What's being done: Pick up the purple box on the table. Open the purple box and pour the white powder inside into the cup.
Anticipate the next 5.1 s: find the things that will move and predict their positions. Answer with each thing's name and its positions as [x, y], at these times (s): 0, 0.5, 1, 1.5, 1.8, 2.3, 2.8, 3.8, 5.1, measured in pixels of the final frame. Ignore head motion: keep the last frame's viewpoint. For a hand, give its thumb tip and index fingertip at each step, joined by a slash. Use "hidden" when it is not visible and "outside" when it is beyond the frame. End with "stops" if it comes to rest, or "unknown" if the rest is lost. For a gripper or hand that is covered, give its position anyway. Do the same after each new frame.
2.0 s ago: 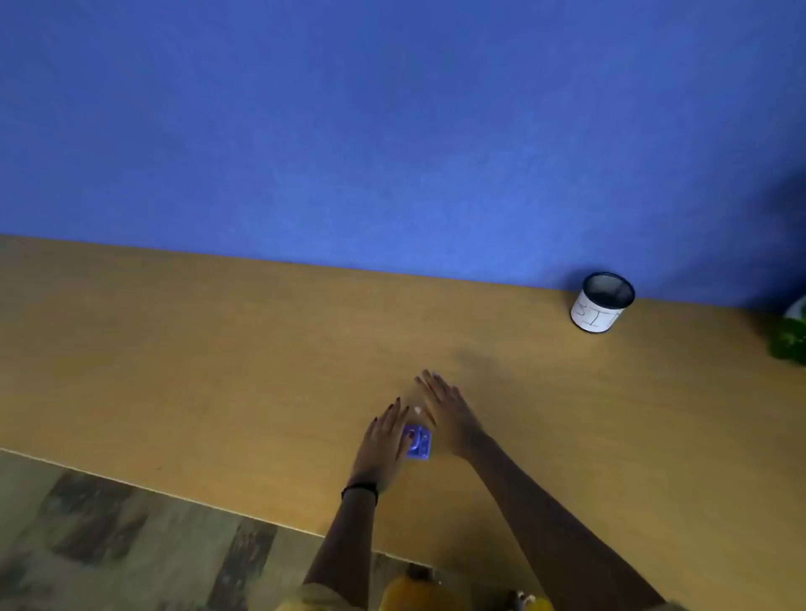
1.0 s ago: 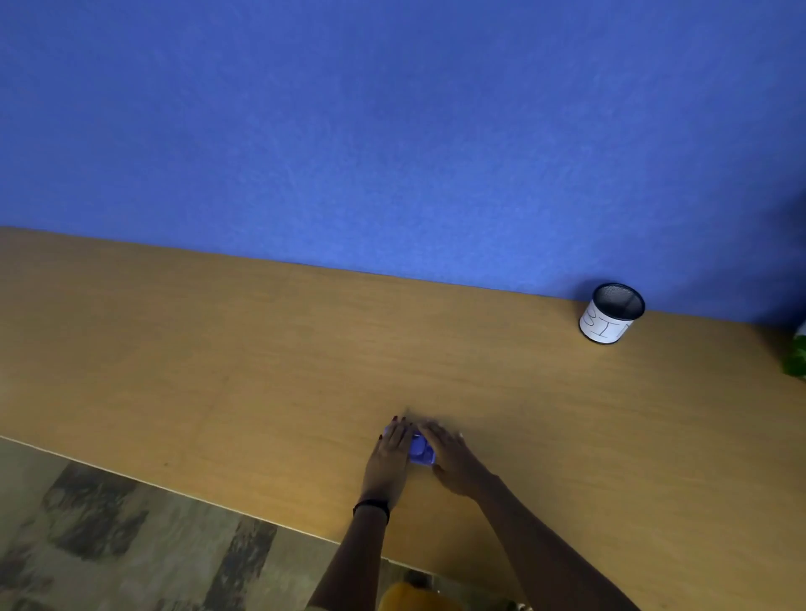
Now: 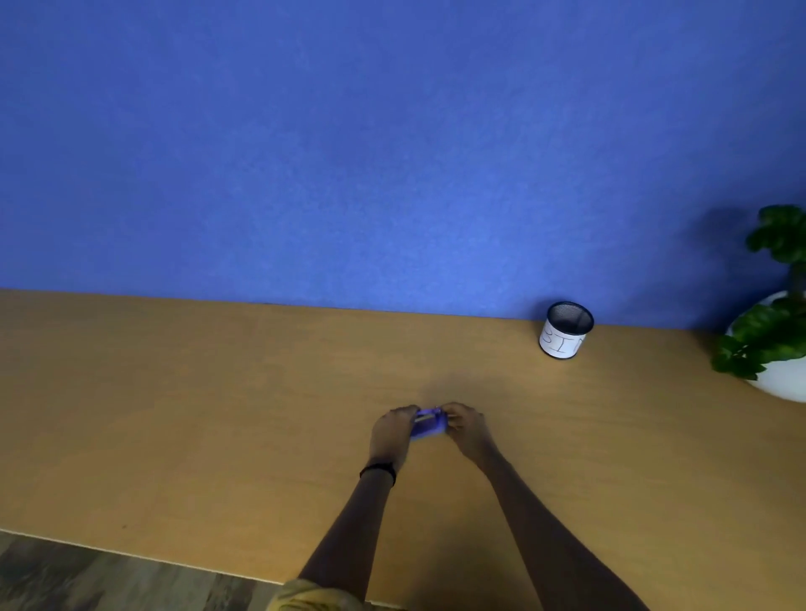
purple hole punch (box): [426, 423] [457, 371] [489, 359] [494, 356] [496, 355] [494, 341] [508, 305] [525, 316] [533, 299]
translucent plastic tray lid: hidden [468, 378] [495, 358] [499, 356] [501, 355] [502, 346] [513, 310] hidden [526, 322]
left hand: [412, 420]/[418, 415] [453, 373]/[448, 387] [495, 354]/[507, 355] [497, 337]/[512, 352] [491, 346]/[501, 352] [486, 333]/[501, 338] [488, 297]/[508, 288] [495, 325]/[529, 294] [503, 288]/[536, 269]
right hand: [450, 429]/[441, 418] [484, 361]/[483, 352] [505, 333]/[507, 330] [510, 332]/[511, 328] [514, 330]/[515, 327] [515, 322]/[515, 322] [554, 285]/[514, 306] [544, 306]/[524, 306] [553, 304]/[534, 307]

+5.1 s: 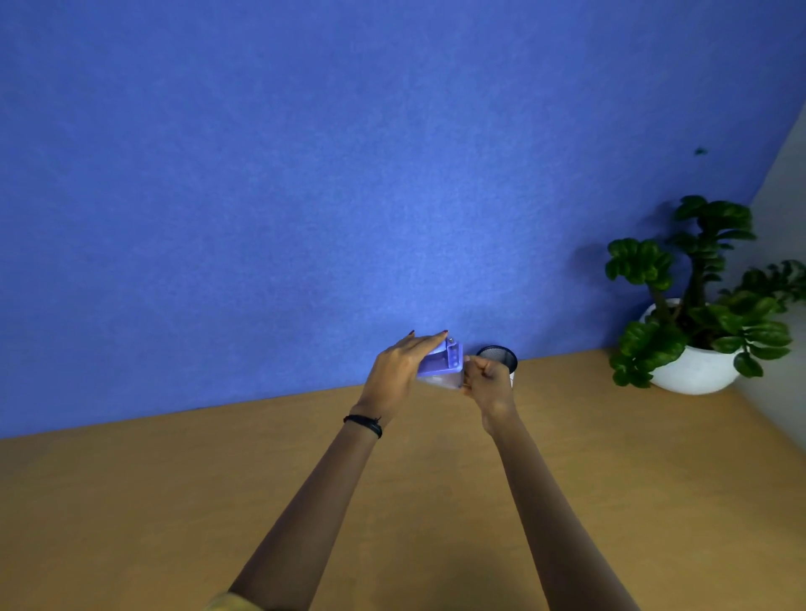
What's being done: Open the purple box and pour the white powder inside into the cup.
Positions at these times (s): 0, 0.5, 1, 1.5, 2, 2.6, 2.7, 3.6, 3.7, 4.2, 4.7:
translucent plastic tray lid: [443, 379] [445, 381] [446, 386] [445, 386] [455, 380] [489, 356] [494, 356] [496, 355] [495, 355] [491, 362] [492, 361]
left hand: [412, 354]/[439, 330] [421, 356]/[450, 331] [425, 360]/[451, 335] [427, 357]/[450, 337] [433, 354]/[456, 339] [415, 360]/[432, 341] [415, 363]/[433, 343] [421, 377]/[438, 355] stops
right hand: [464, 357]/[447, 364] [461, 361]/[447, 356] [467, 366]/[457, 362] [469, 372]/[455, 365] [476, 363]/[472, 355] [510, 364]/[510, 360] [515, 364]/[514, 359] [521, 354]/[512, 357] [520, 356]/[510, 356] [511, 362]/[499, 362] [502, 366]/[502, 372]

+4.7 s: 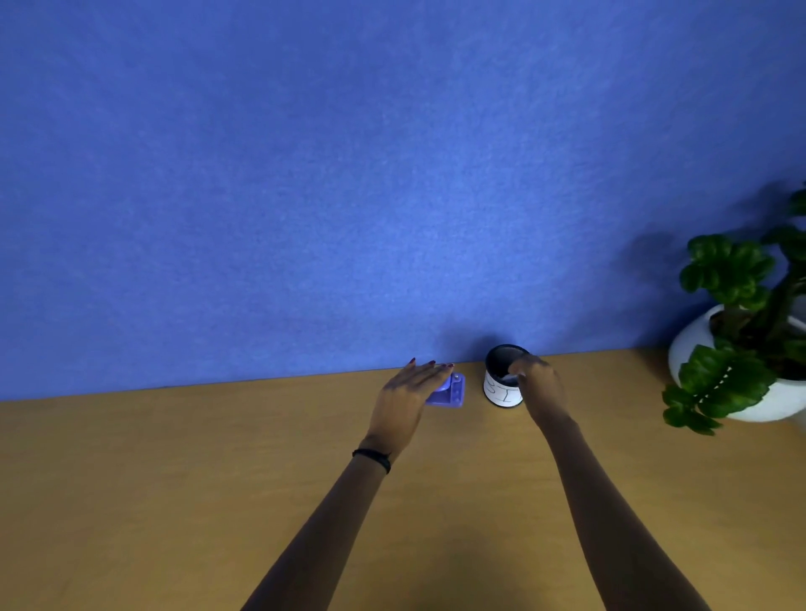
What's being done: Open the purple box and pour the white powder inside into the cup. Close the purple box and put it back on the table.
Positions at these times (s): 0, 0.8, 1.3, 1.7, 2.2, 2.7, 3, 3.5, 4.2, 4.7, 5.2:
purple hole punch (box): [443, 391] [453, 392] [460, 417] [449, 425] [447, 429] [445, 432] [441, 432] [442, 424] [443, 423] [443, 425] [443, 446]
translucent plastic tray lid: [509, 372] [510, 365] [467, 426] hidden hidden hidden hidden hidden hidden hidden hidden
left hand: [421, 396]/[446, 368] [430, 388]/[455, 367] [434, 412]/[466, 387] [426, 423]/[455, 398] [425, 430]/[456, 402] [424, 430]/[452, 402] [423, 428]/[448, 401] [409, 414]/[445, 382] [400, 425]/[415, 426] [402, 424]/[416, 424] [402, 420]/[420, 430]
right hand: [520, 380]/[520, 387] [539, 377]/[536, 366] [491, 407]/[487, 403] [471, 413]/[462, 404] [475, 411]/[463, 401] [472, 418]/[460, 405] [458, 427]/[451, 409] [460, 423]/[455, 407] [476, 430]/[470, 414] [480, 433]/[468, 413] [478, 447]/[469, 422]

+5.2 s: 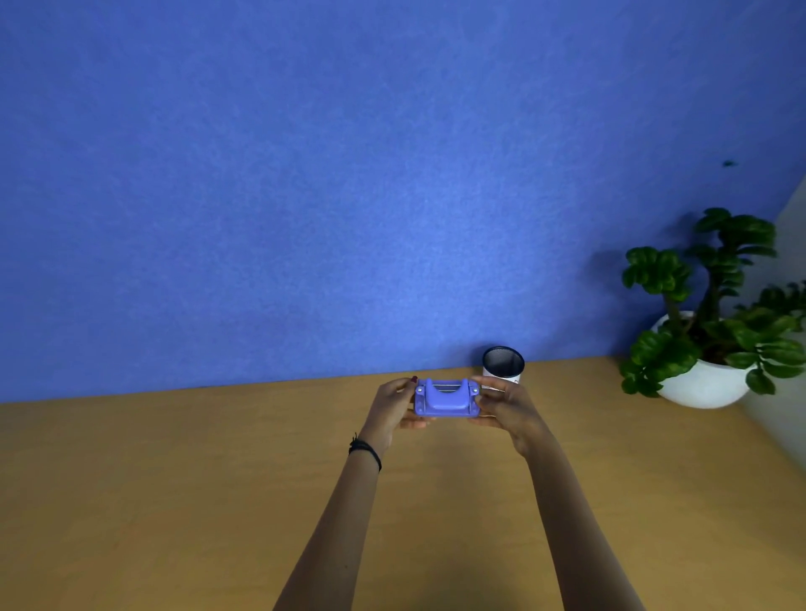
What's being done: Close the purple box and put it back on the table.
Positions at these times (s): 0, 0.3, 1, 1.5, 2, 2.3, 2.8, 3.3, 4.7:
purple hole punch (box): [447, 398] [446, 397] [441, 390] [444, 388] [443, 387] [445, 394] [450, 391] [437, 411] [340, 567]
left hand: [416, 377]/[429, 386] [416, 380]/[427, 386] [411, 376]/[421, 379] [415, 380]/[429, 382] [416, 381]/[428, 382] [417, 387]/[429, 390] [424, 406]/[433, 398] [413, 425]/[419, 415] [320, 589]/[316, 587]
right hand: [474, 399]/[467, 382] [472, 393]/[467, 380] [465, 400]/[458, 382] [470, 396]/[462, 392] [470, 388]/[461, 389] [475, 378]/[460, 389] [477, 391]/[462, 396] [463, 412]/[460, 392] [359, 572]/[358, 557]

